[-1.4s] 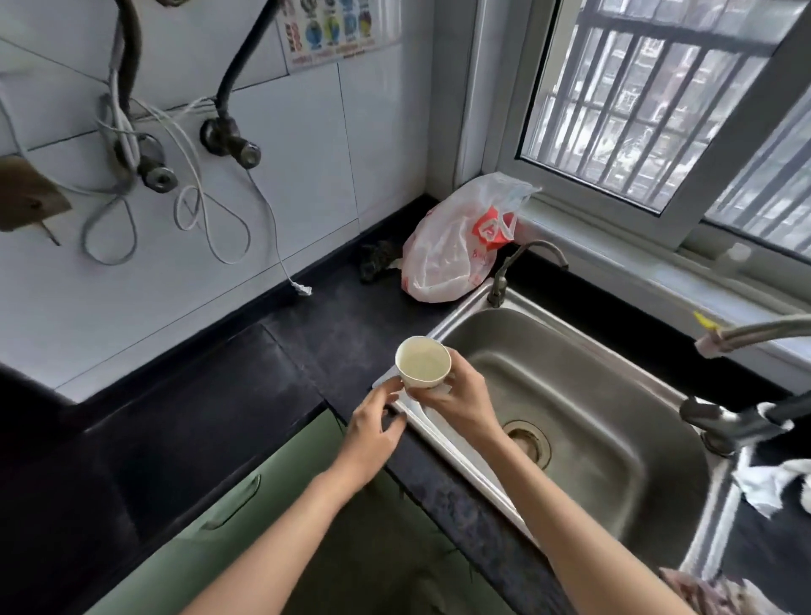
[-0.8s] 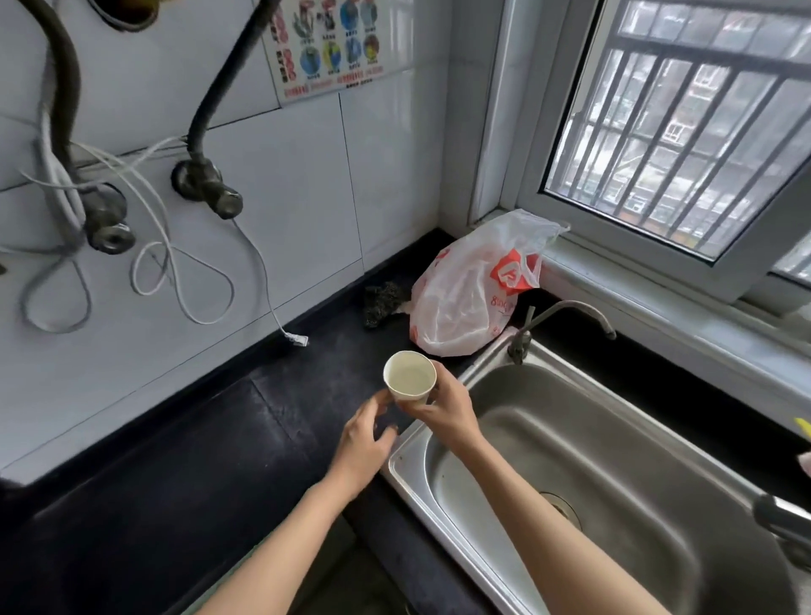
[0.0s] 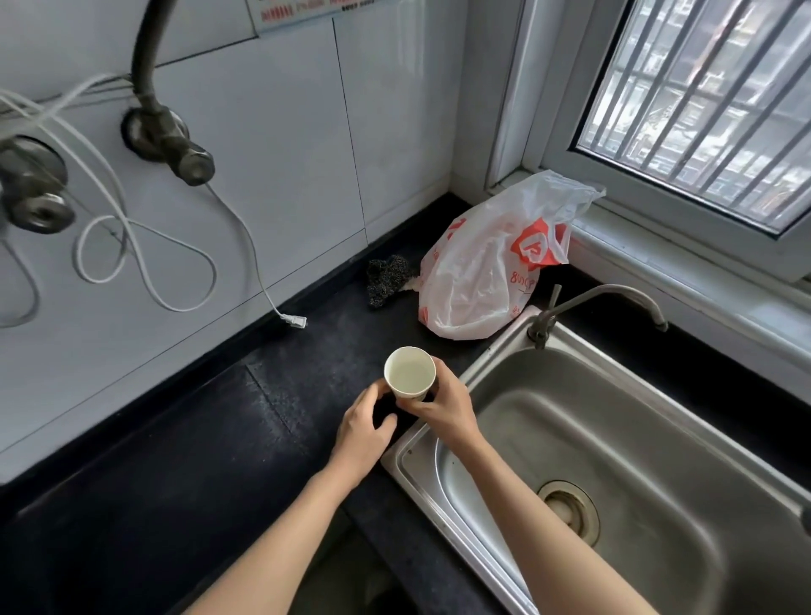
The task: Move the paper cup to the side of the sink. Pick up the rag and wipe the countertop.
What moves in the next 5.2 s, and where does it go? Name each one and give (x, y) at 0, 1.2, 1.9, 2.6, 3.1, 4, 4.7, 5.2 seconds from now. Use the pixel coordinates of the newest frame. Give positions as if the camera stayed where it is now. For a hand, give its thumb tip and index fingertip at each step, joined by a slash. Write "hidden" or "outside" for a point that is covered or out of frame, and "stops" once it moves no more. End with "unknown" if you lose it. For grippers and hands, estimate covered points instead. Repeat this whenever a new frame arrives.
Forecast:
left hand: (391, 415)/(390, 380) outside unknown
right hand: (400, 404)/(410, 360) outside/(288, 582) outside unknown

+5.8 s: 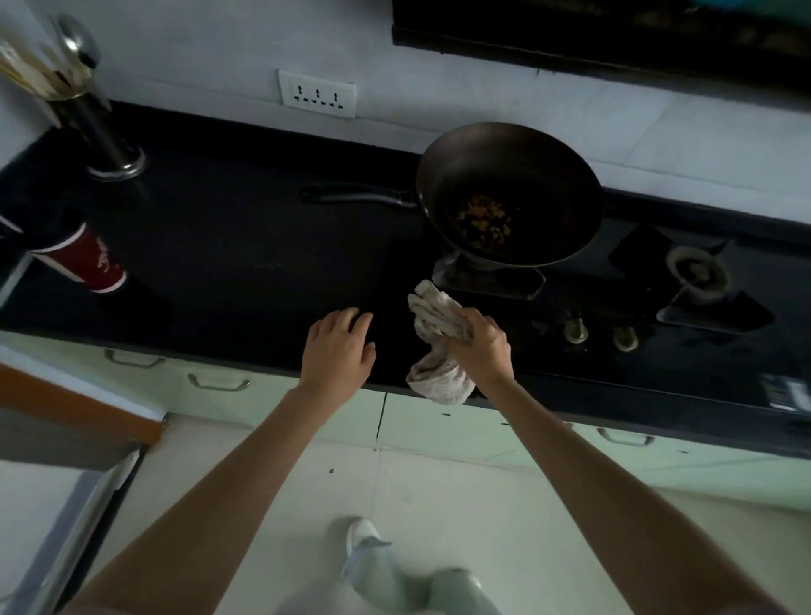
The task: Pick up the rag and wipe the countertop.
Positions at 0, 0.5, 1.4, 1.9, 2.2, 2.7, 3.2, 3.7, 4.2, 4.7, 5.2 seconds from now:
off-white rag: (440, 342) (616, 420) outside outside outside outside outside outside outside outside outside
left hand: (367, 350)/(363, 321) (530, 429)/(532, 394) outside outside outside outside outside outside outside outside outside
right hand: (442, 338)/(456, 310) (653, 445)/(673, 407) outside outside outside outside outside outside outside outside outside

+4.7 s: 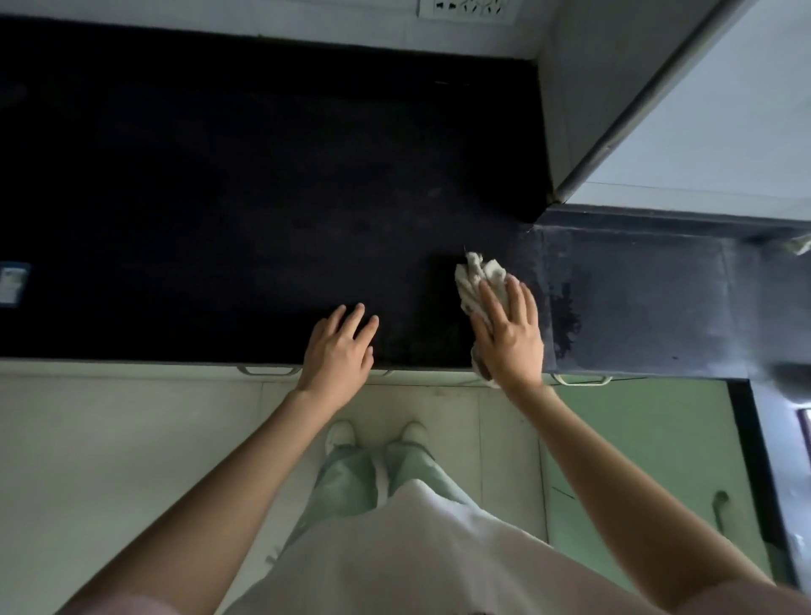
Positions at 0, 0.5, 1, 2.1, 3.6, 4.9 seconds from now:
off-white rag: (485, 304) (511, 284) (506, 266) (408, 251) (477, 256) (476, 145)
left hand: (362, 355)/(366, 324) (363, 351)/(366, 324) (363, 350)/(367, 322) (364, 355)/(368, 324) (373, 343)/(366, 331) (374, 237)/(370, 215)
right hand: (479, 312)/(485, 283) (512, 293)/(514, 264) (510, 285)/(509, 243) (412, 266)/(393, 226) (474, 269)/(473, 230) (473, 173)/(482, 122)

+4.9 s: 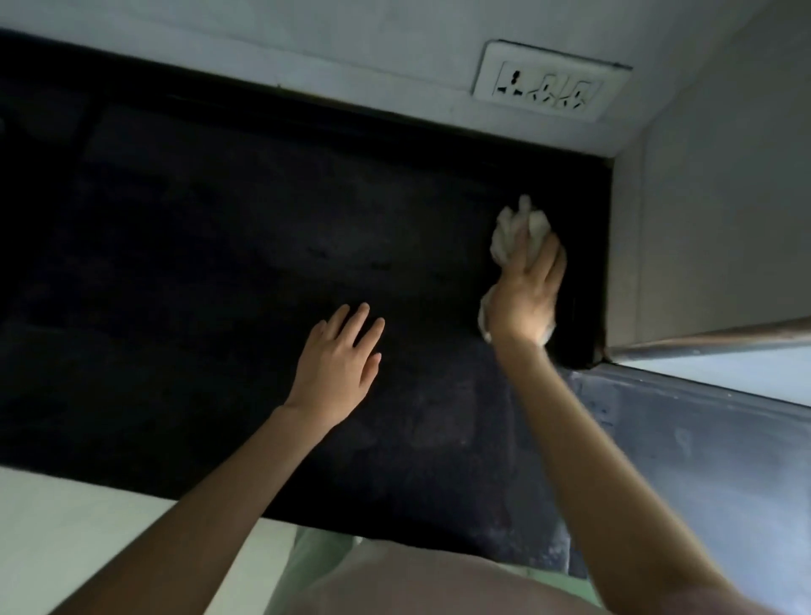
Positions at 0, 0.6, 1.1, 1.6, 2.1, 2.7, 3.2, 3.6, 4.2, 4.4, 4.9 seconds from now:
off-white rag: (517, 257) (529, 265) (443, 204) (385, 224) (438, 260) (420, 213) (351, 171) (294, 256) (278, 252) (205, 196) (300, 235)
left hand: (372, 356)/(373, 324) (371, 358)/(372, 322) (372, 357)/(373, 324) (373, 359)/(375, 325) (354, 341)/(351, 307) (258, 363)/(250, 327) (258, 360)/(251, 327) (259, 361)/(251, 327) (258, 356)/(252, 328) (256, 356)/(251, 326) (261, 361)/(252, 327)
right hand: (507, 288)/(530, 232) (526, 290)/(544, 237) (450, 235)/(445, 174) (395, 247)/(372, 198) (436, 269)/(431, 235) (420, 239)/(416, 182) (361, 204)/(350, 144) (312, 282)/(270, 231) (299, 282)/(253, 228) (242, 229)/(179, 170) (314, 266)/(279, 212)

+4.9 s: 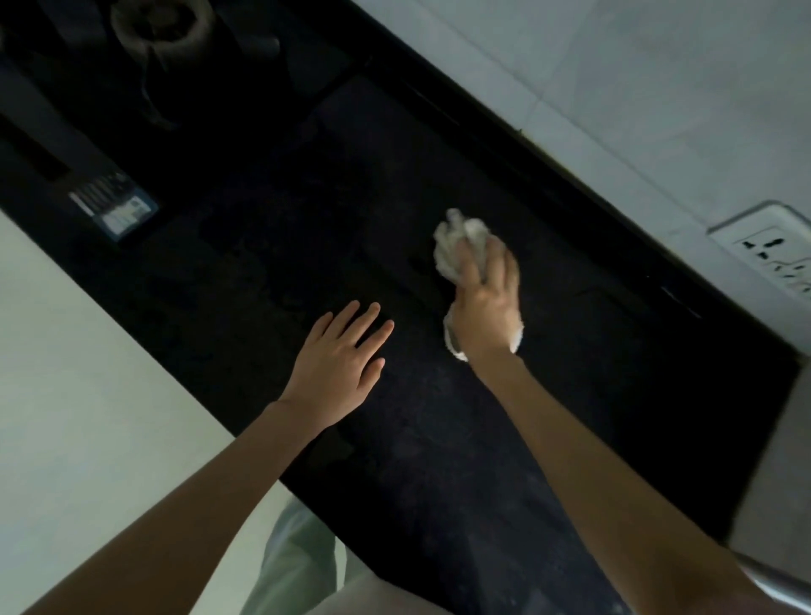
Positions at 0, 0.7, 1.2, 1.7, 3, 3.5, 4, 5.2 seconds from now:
off-white rag: (469, 269) (411, 283) (432, 242) (363, 150) (285, 207) (415, 264) (457, 304) (390, 333)
left hand: (376, 362)/(383, 326) (360, 347)/(363, 313) (264, 332)/(267, 298) (266, 331)/(270, 300) (265, 330)/(271, 301) (264, 331)/(270, 300) (271, 334)/(271, 294) (267, 335)/(274, 291)
right hand: (461, 300)/(465, 241) (416, 317)/(408, 251) (434, 273)/(432, 215) (380, 190)/(363, 120) (299, 242)/(265, 177) (411, 299)/(408, 235) (447, 333)/(457, 278) (386, 369)/(402, 313)

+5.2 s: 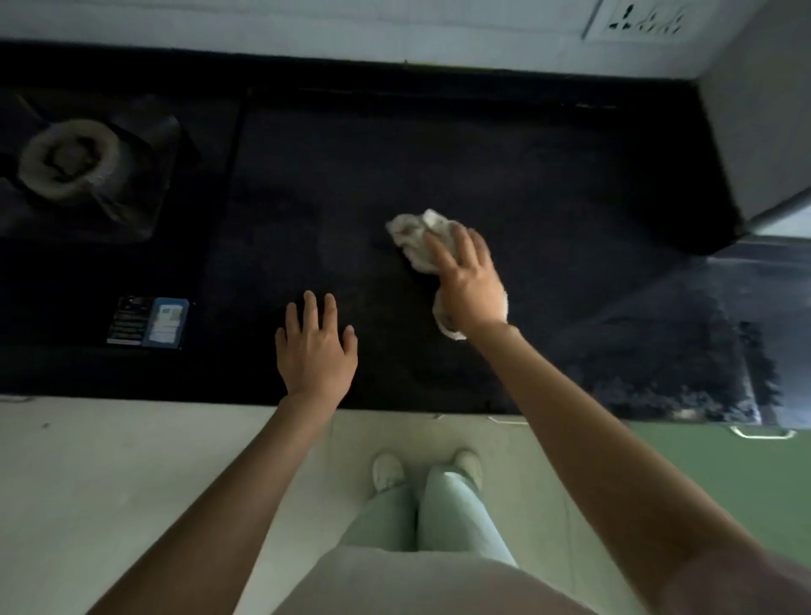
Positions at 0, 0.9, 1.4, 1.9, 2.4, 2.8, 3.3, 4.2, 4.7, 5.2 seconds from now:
off-white rag: (433, 259) (586, 326) (585, 301) (557, 325) (647, 359) (688, 301) (644, 297) (657, 282) (546, 282) (408, 328)
left hand: (348, 327)/(326, 296) (463, 391)/(460, 352) (463, 388)/(460, 352) (460, 392)/(458, 356) (469, 390)/(458, 356) (586, 396)/(562, 362) (572, 409)/(563, 366) (585, 399)/(573, 357) (435, 377)/(421, 346) (345, 393)/(332, 366)
right hand: (449, 286)/(432, 237) (577, 359)/(586, 302) (587, 339)/(589, 281) (553, 356)/(554, 300) (629, 396)/(650, 336) (694, 336)/(692, 280) (655, 327)/(645, 272) (658, 315)/(654, 259) (567, 318)/(544, 262) (429, 360)/(394, 306)

